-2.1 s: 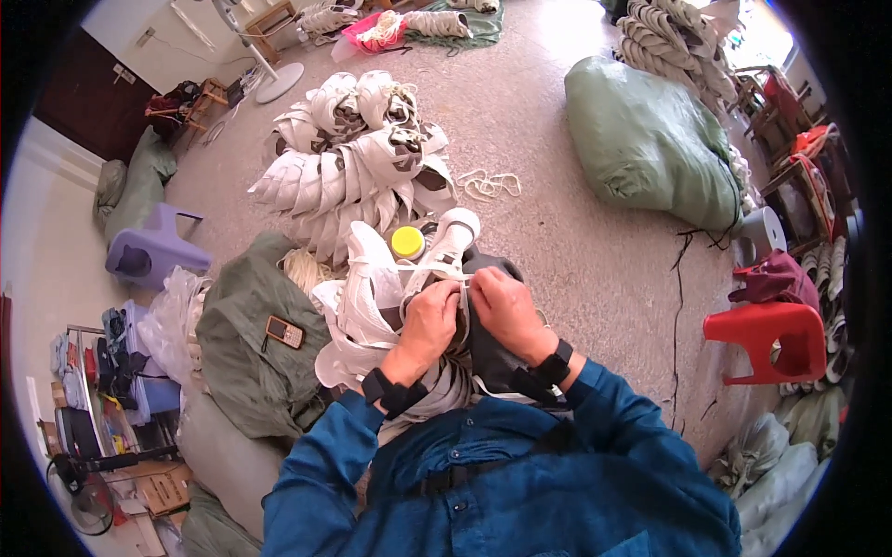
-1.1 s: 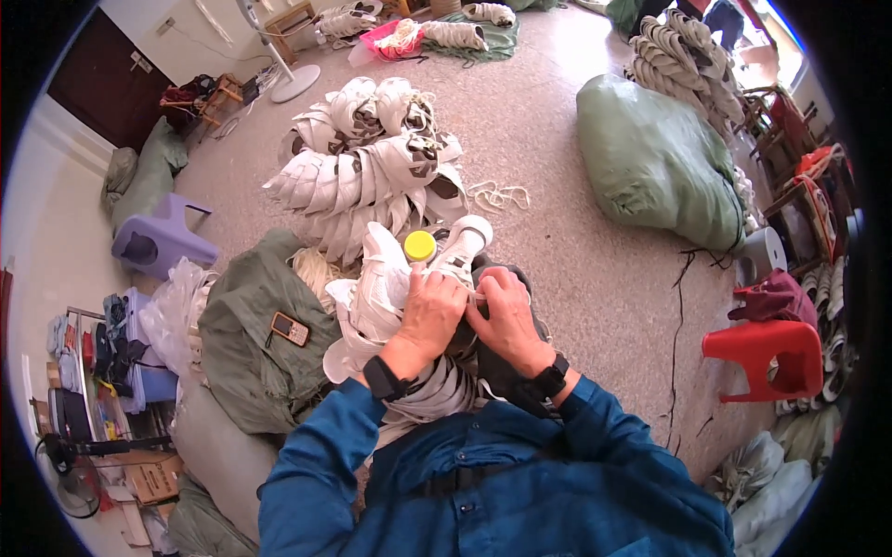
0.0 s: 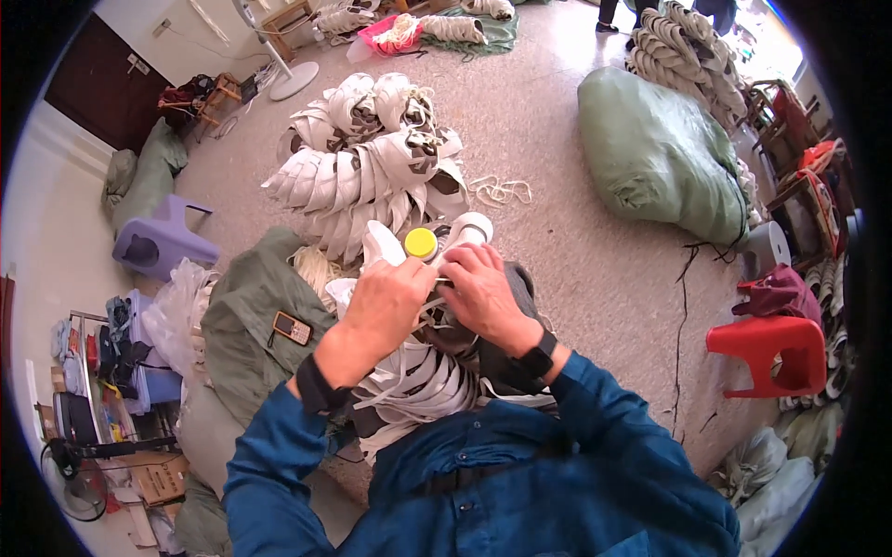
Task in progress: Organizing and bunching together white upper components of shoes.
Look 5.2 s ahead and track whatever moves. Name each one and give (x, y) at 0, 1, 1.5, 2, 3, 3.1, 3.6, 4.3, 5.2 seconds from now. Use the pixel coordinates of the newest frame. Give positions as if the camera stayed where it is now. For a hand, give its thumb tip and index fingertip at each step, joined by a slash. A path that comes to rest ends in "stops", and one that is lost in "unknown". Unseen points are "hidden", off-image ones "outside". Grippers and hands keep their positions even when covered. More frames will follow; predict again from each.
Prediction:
flat white shoelace: (439, 281) (494, 271) (465, 280) (474, 268) (477, 263) (477, 262) (511, 302) (459, 290) (463, 322)
left hand: (418, 286)/(424, 278) (431, 261)/(428, 259) (437, 262)/(437, 265) (435, 286)/(433, 282) (441, 286)/(441, 281) (441, 286)/(441, 281) (439, 282)/(436, 278) (439, 273)/(442, 262) (463, 291)/(461, 282)
right hand: (456, 283)/(453, 264) (584, 270)/(576, 269) (477, 295)/(470, 287) (446, 288)/(439, 291) (453, 282)/(459, 297) (454, 282)/(459, 297) (615, 358)/(618, 360) (483, 321)/(489, 316) (473, 353)/(481, 351)

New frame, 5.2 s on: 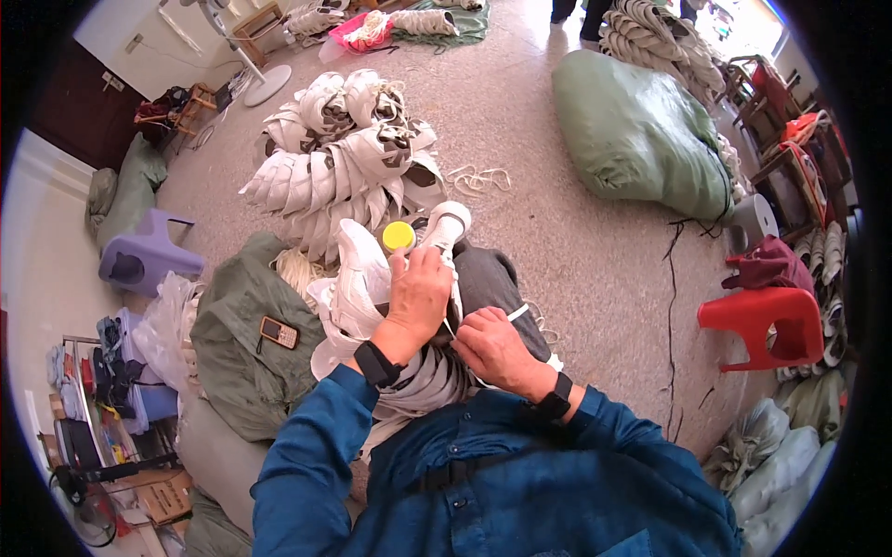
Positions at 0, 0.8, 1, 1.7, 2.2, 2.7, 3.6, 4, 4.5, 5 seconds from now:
flat white shoelace: (449, 313) (469, 275) (469, 275) (481, 275) (463, 280) (448, 265) (429, 265) (385, 249) (461, 276) (446, 253)
left hand: (446, 282)/(443, 273) (348, 278)/(352, 262) (393, 275)/(400, 261) (443, 322)/(431, 299) (431, 284)/(432, 284) (441, 286)/(445, 272) (441, 287)/(448, 276) (436, 271)/(448, 269) (445, 280)/(452, 274) (449, 280)/(454, 270)
right hand: (460, 343)/(468, 341) (675, 260)/(666, 269) (674, 252)/(664, 261) (574, 241)/(565, 241) (534, 288)/(532, 283) (458, 283)/(464, 281) (408, 267)/(414, 284) (378, 255)/(385, 263) (490, 296)/(497, 301) (453, 244)/(459, 244)

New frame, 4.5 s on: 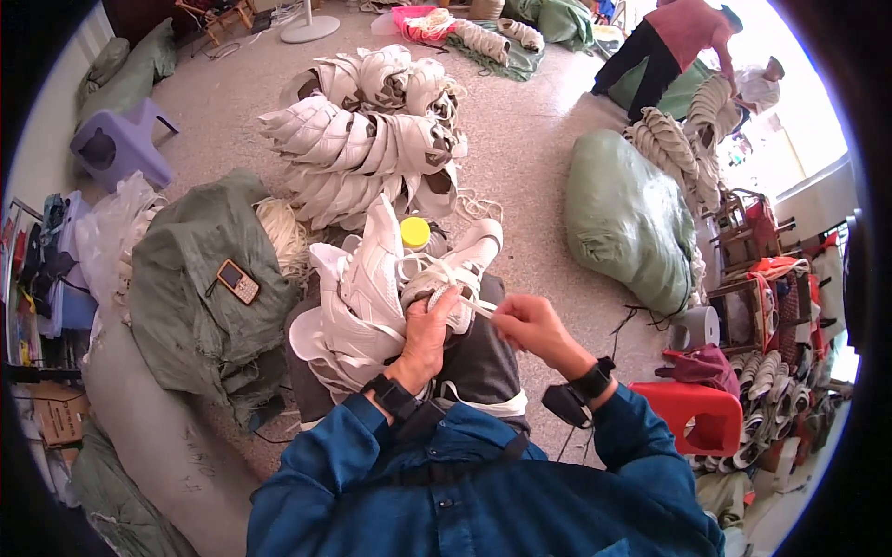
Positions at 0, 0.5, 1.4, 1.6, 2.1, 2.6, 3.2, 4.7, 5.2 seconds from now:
flat white shoelace: (460, 290) (459, 264) (448, 274) (443, 274) (451, 277) (458, 287) (466, 292) (455, 280) (455, 280)
right hand: (495, 318)/(499, 325) (489, 261)/(491, 262) (462, 287)/(467, 280) (463, 291)/(469, 282) (476, 302)/(476, 297) (493, 317)/(498, 331) (507, 304)/(504, 301) (470, 304)/(470, 309) (473, 301)/(475, 299)

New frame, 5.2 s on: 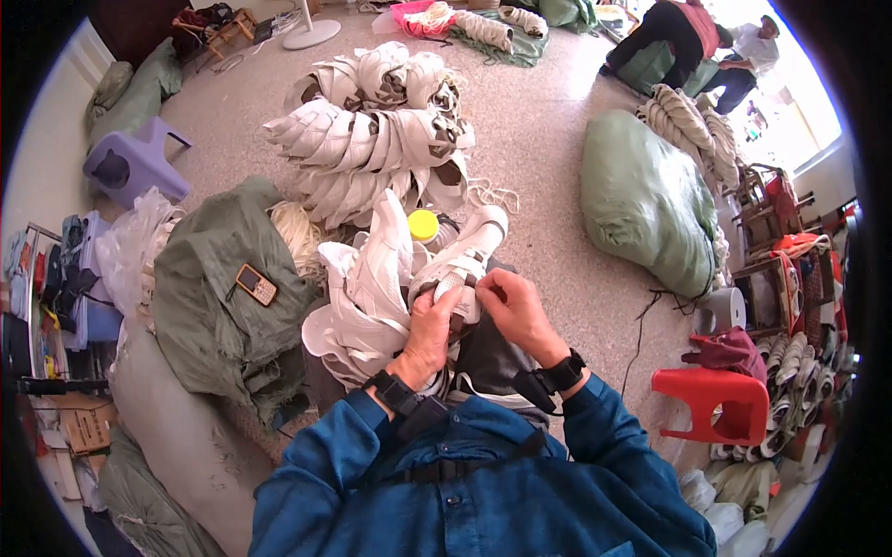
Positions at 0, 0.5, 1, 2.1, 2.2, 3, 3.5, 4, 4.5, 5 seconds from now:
flat white shoelace: (466, 272) (466, 268) (467, 269) (464, 262) (462, 260) (470, 273) (469, 287) (470, 288) (509, 299) (478, 294)
left hand: (457, 288)/(464, 282) (459, 288)/(468, 284) (460, 282)/(469, 279) (467, 292)/(467, 277) (468, 296)/(465, 278) (468, 290)/(469, 280) (447, 281)/(456, 268) (422, 271)/(430, 264) (476, 310)/(468, 303) (467, 304)/(462, 303)
right hand: (480, 292)/(483, 290) (482, 290)/(481, 290) (481, 292)/(482, 292) (472, 284)/(476, 275) (469, 282)/(474, 277) (497, 253)/(504, 260) (483, 305)/(492, 313) (509, 319)/(503, 337) (663, 315)/(656, 327) (505, 318)/(497, 317)

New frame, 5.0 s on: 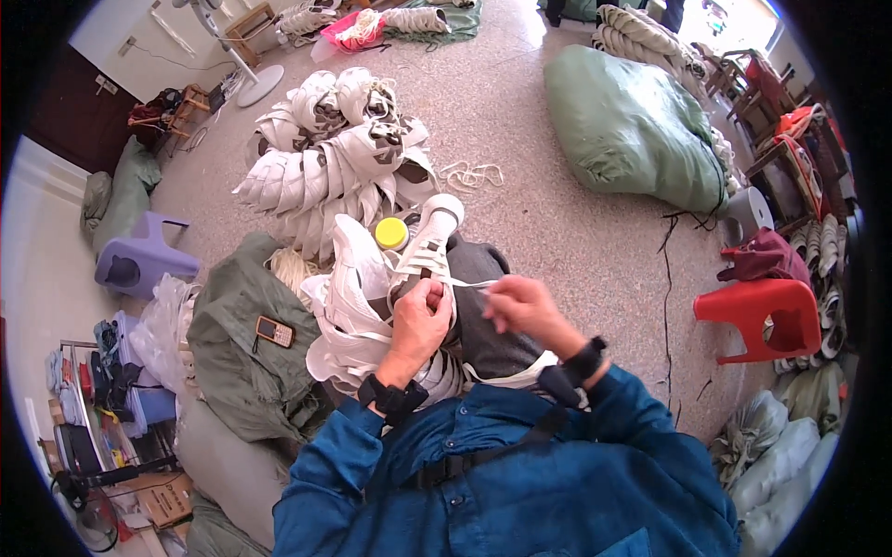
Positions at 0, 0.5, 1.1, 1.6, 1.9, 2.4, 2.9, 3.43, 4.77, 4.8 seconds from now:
flat white shoelace: (457, 281) (440, 268) (450, 286) (432, 282) (412, 287) (406, 297) (429, 273) (450, 257) (451, 265) (453, 266)
left hand: (449, 294)/(445, 294) (449, 291)/(449, 282) (437, 316)/(441, 317) (409, 284)/(420, 284) (348, 263)/(358, 270) (372, 302)/(361, 292) (404, 277)/(410, 267) (401, 269)/(407, 262) (411, 281)/(405, 275) (408, 284)/(403, 277)
right hand: (490, 297)/(484, 297) (463, 285)/(464, 282) (458, 300)/(463, 271) (456, 287)/(461, 282) (452, 292)/(463, 282) (455, 292)/(462, 274) (438, 287)/(443, 265) (529, 224)/(513, 228) (418, 291)/(405, 285) (416, 291)/(403, 286)

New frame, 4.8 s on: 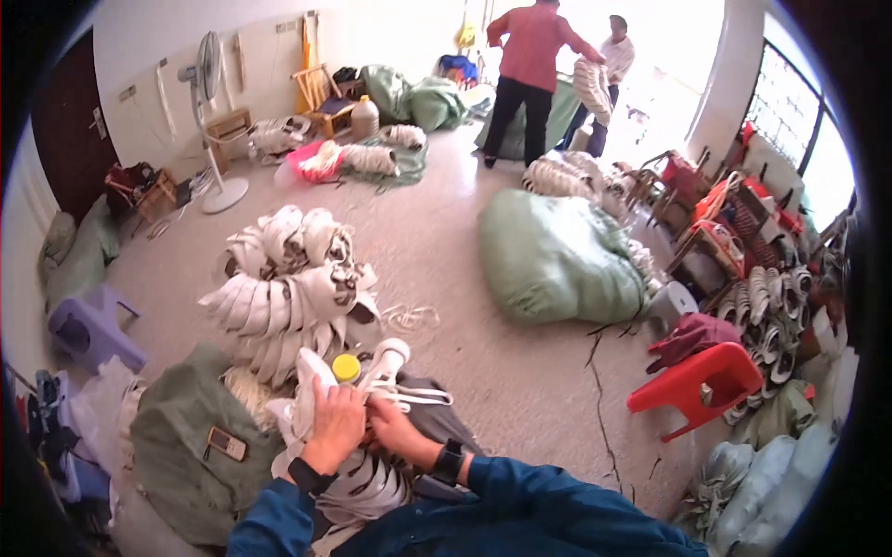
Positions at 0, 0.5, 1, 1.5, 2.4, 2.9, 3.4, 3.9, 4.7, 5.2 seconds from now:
flat white shoelace: (401, 393) (397, 389) (399, 406) (396, 400) (404, 406) (398, 412) (405, 446) (392, 407) (386, 403) (386, 402)
left hand: (363, 407)/(359, 401) (360, 400)/(355, 402) (362, 405)/(354, 406) (389, 411)/(388, 407) (384, 424)/(387, 415) (390, 426)/(386, 423) (384, 405)/(381, 403) (318, 379)/(316, 375) (393, 419)/(390, 418) (397, 423)/(396, 415)
right hand: (370, 413)/(358, 409) (411, 419)/(414, 428) (492, 423)/(495, 414) (422, 410)/(423, 412) (532, 376)/(523, 399) (485, 438)/(468, 444) (474, 498)/(455, 511) (479, 441)/(474, 443) (418, 416)/(416, 411) (408, 418)/(409, 413)

